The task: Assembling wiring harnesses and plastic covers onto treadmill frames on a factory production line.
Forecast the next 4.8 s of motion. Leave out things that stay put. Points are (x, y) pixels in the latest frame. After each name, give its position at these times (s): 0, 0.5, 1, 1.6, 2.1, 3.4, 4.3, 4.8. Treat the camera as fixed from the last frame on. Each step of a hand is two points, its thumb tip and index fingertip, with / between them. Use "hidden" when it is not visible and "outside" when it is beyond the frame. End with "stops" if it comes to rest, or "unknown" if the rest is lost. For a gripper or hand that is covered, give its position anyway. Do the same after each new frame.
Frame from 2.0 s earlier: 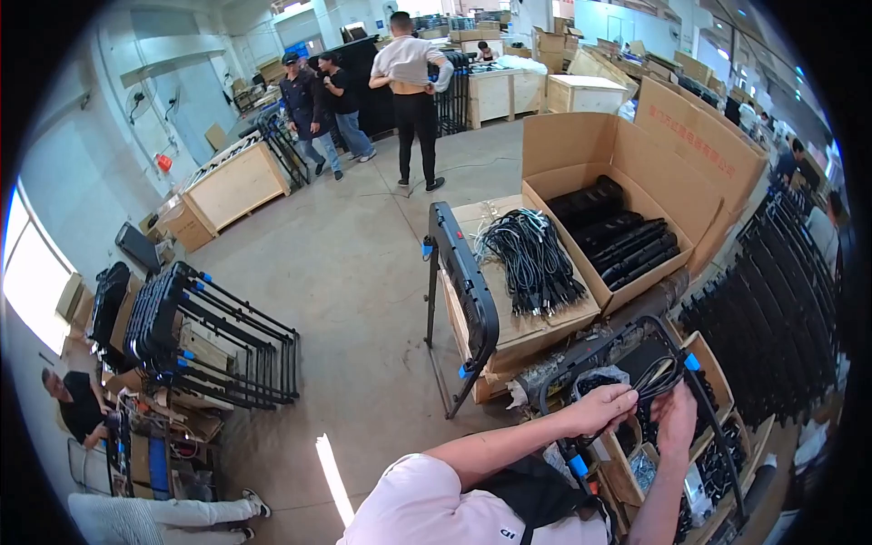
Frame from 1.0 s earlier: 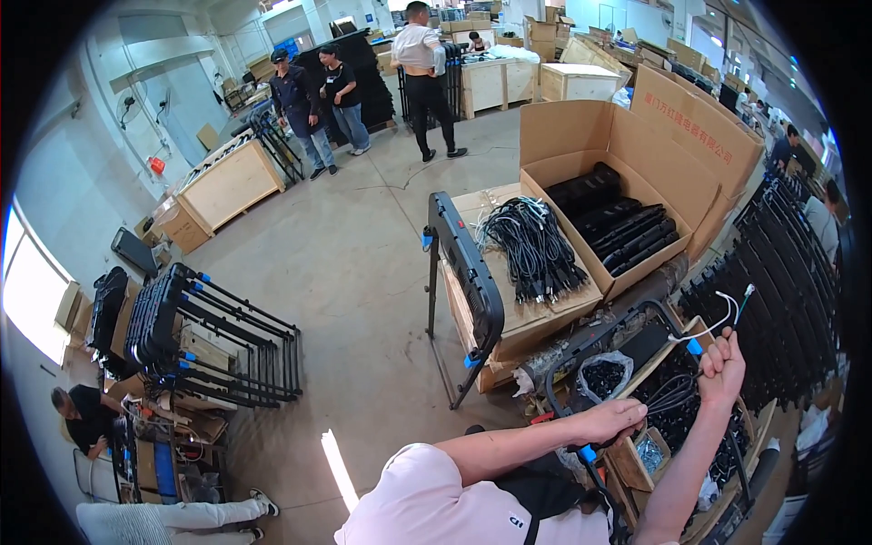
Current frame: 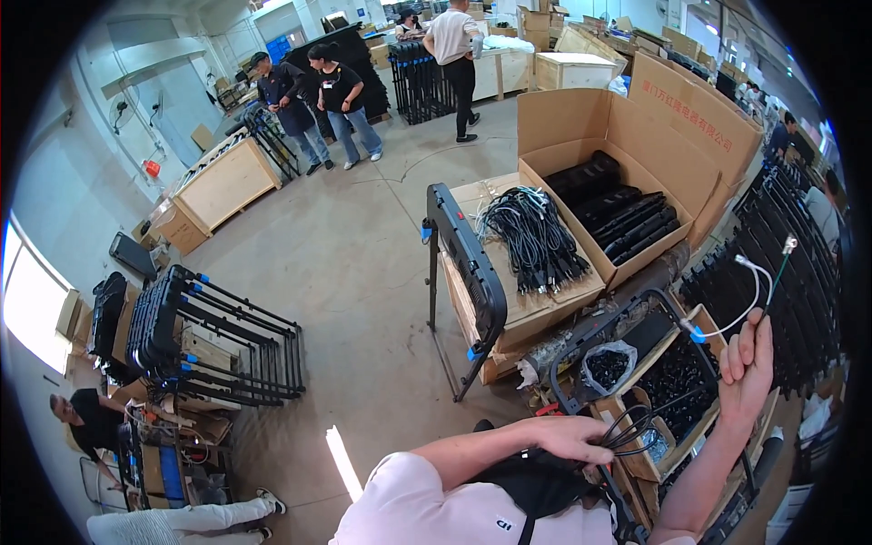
black power cord with white and green leads: (647, 420) (646, 416) (609, 418) (595, 400) (580, 465) (516, 436) (528, 450) (531, 446)
left hand: (612, 452)/(597, 452) (619, 430)/(590, 454) (563, 434)/(570, 431) (588, 357)/(592, 348) (551, 412)/(558, 410) (515, 403)/(525, 409) (544, 410)/(547, 418) (547, 407)/(548, 417)
right hand: (768, 322)/(753, 313) (764, 331)/(757, 321) (720, 323)/(698, 320) (620, 401)/(600, 403) (586, 469)/(575, 460) (531, 445)/(529, 435) (525, 465)/(526, 463) (528, 459)/(529, 458)

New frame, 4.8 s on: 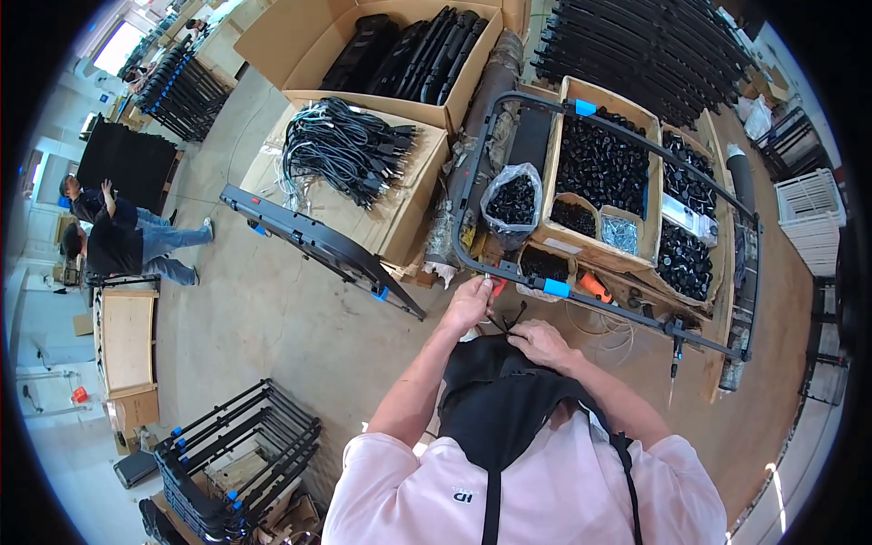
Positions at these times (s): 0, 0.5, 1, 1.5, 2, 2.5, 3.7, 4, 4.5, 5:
black power cord with white and green leads: (504, 326) (499, 319) (492, 297) (487, 284) (489, 276) (490, 269) (480, 269) (477, 262) (479, 260) (489, 259)
left hand: (488, 281)/(497, 288) (486, 276)/(497, 285) (469, 295)/(471, 295) (486, 292)/(492, 293) (490, 289)/(497, 291) (484, 291)/(491, 294) (485, 289)/(493, 291) (483, 280)/(490, 286) stops
right hand: (511, 340)/(513, 336) (510, 338)/(512, 332) (501, 320)/(509, 324) (513, 272)/(516, 270) (490, 252)/(490, 258) (527, 203)/(517, 212) (479, 205)/(483, 219) (473, 216)/(482, 227) (473, 216)/(480, 225) (531, 188)/(530, 188)

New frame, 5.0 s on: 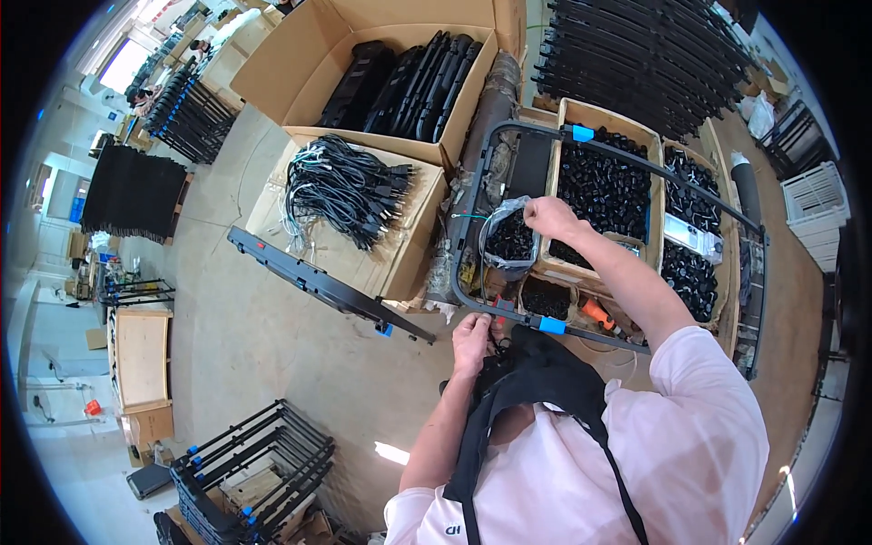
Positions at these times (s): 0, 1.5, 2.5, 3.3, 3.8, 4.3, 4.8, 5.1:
black power cord with white and green leads: (490, 293) (490, 301) (485, 322) (480, 322) (470, 317) stops
left hand: (486, 315)/(493, 321) (488, 312)/(495, 319) (487, 309)/(488, 319) (479, 326)/(482, 335) (474, 323)/(476, 324) (471, 327)/(478, 328) stops
right hand: (531, 219)/(530, 220) (541, 331)/(540, 324) (493, 314)/(487, 313) (488, 326)/(481, 315) (477, 322)/(473, 313) (480, 320)/(477, 310) (474, 327)/(469, 319) (475, 330)/(470, 322)

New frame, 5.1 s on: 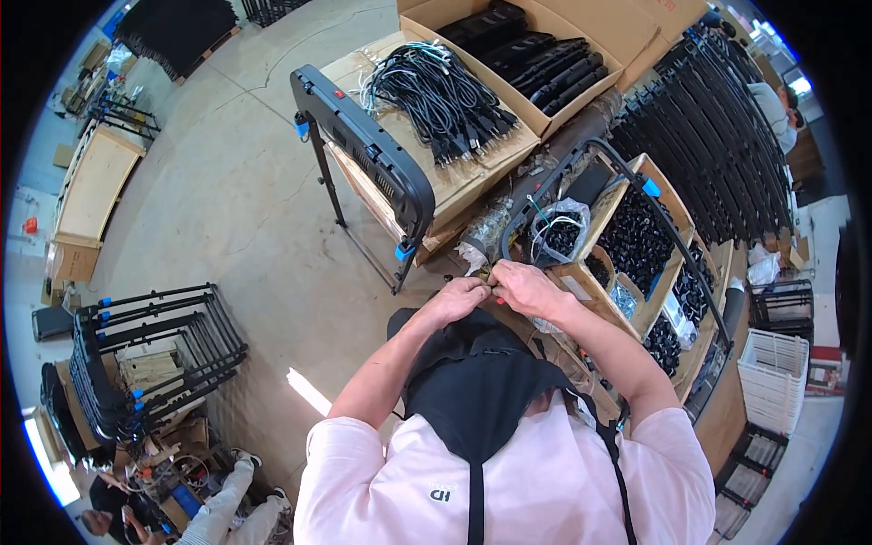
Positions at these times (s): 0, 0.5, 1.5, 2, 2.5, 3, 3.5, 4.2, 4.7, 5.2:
black power cord with white and green leads: (490, 285) (495, 288) (520, 283) (540, 308) (565, 321) (547, 310) (535, 293) (555, 281) (549, 290) (535, 285)
red-handled pliers: (499, 300) (499, 300) (498, 318) (498, 328) (491, 318) (493, 318) (486, 319) (488, 313) (494, 317) (489, 308)
left hand: (484, 290)/(486, 297) (479, 301)/(477, 307) (485, 296)/(486, 307) (492, 287)/(493, 297) (490, 286)/(490, 296) (491, 288)/(485, 299) (488, 285)/(488, 294) (538, 258)/(532, 245) (536, 268)/(523, 257) (538, 262)/(524, 256)
right hand: (499, 294)/(499, 283) (490, 322)/(492, 300) (494, 294)/(493, 310) (491, 341)/(495, 334) (486, 340)/(504, 315) (483, 344)/(504, 320) (466, 338)/(504, 316) (468, 329)/(511, 312) (474, 328)/(512, 305) (465, 321)/(509, 303)

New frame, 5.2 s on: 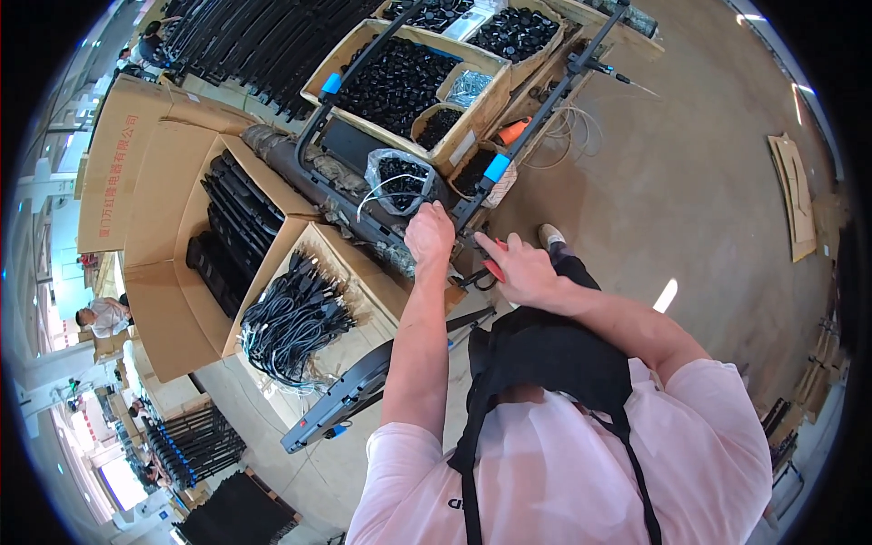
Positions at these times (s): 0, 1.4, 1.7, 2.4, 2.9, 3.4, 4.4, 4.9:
black power cord with white and green leads: (452, 256) (444, 183) (414, 157) (362, 134) (362, 134) (362, 134) (416, 167) (488, 261)
red-handled pliers: (492, 262) hidden (479, 241) (479, 233) stops
black vented plastic cover: hidden hidden (227, 213) (215, 211) (282, 189) (368, 186) (374, 189) (359, 182)
left hand: (439, 203)/(435, 217) (436, 200)/(434, 218) (393, 204)/(393, 217) (235, 247)/(233, 260) (311, 244)/(311, 246) (414, 235)/(384, 248) (408, 237)/(382, 242) (487, 178)/(489, 168)
right hand: (508, 282)/(486, 236) (474, 249)/(478, 243) (489, 253)/(493, 252) (572, 164)/(569, 167) (397, 154)/(396, 157) (410, 194)/(411, 198) (429, 156)/(432, 162) (570, 152)/(573, 165)

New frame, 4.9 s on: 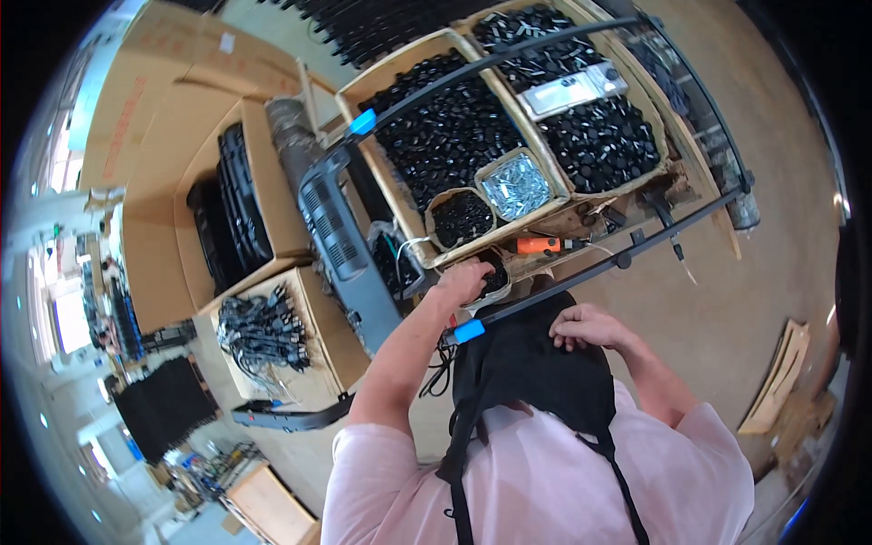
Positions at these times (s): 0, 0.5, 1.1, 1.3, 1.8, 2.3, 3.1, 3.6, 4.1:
orange pneumatic screwdriver: (540, 245) (540, 245) (563, 247) (577, 251) (618, 315) (544, 273) (376, 284) (314, 254) (309, 252)
small black screws: hidden hidden hidden (488, 288) (492, 282) (468, 280) (390, 297) hidden hidden
left hand: (479, 284)/(488, 272) (473, 295)/(483, 291) (490, 280)/(488, 287) (496, 280)/(491, 290) (499, 275)/(504, 276) (457, 254)/(470, 261) (364, 286)/(376, 279) (346, 296)/(349, 283) (356, 278)/(348, 271)
right hand: (556, 329)/(553, 337) (525, 274)/(523, 279) (540, 243)/(538, 247) (565, 246)/(558, 243) (601, 315)/(609, 295) (520, 291)/(517, 236) (380, 302)/(354, 268) (313, 276)/(298, 243) (310, 274)/(296, 245)

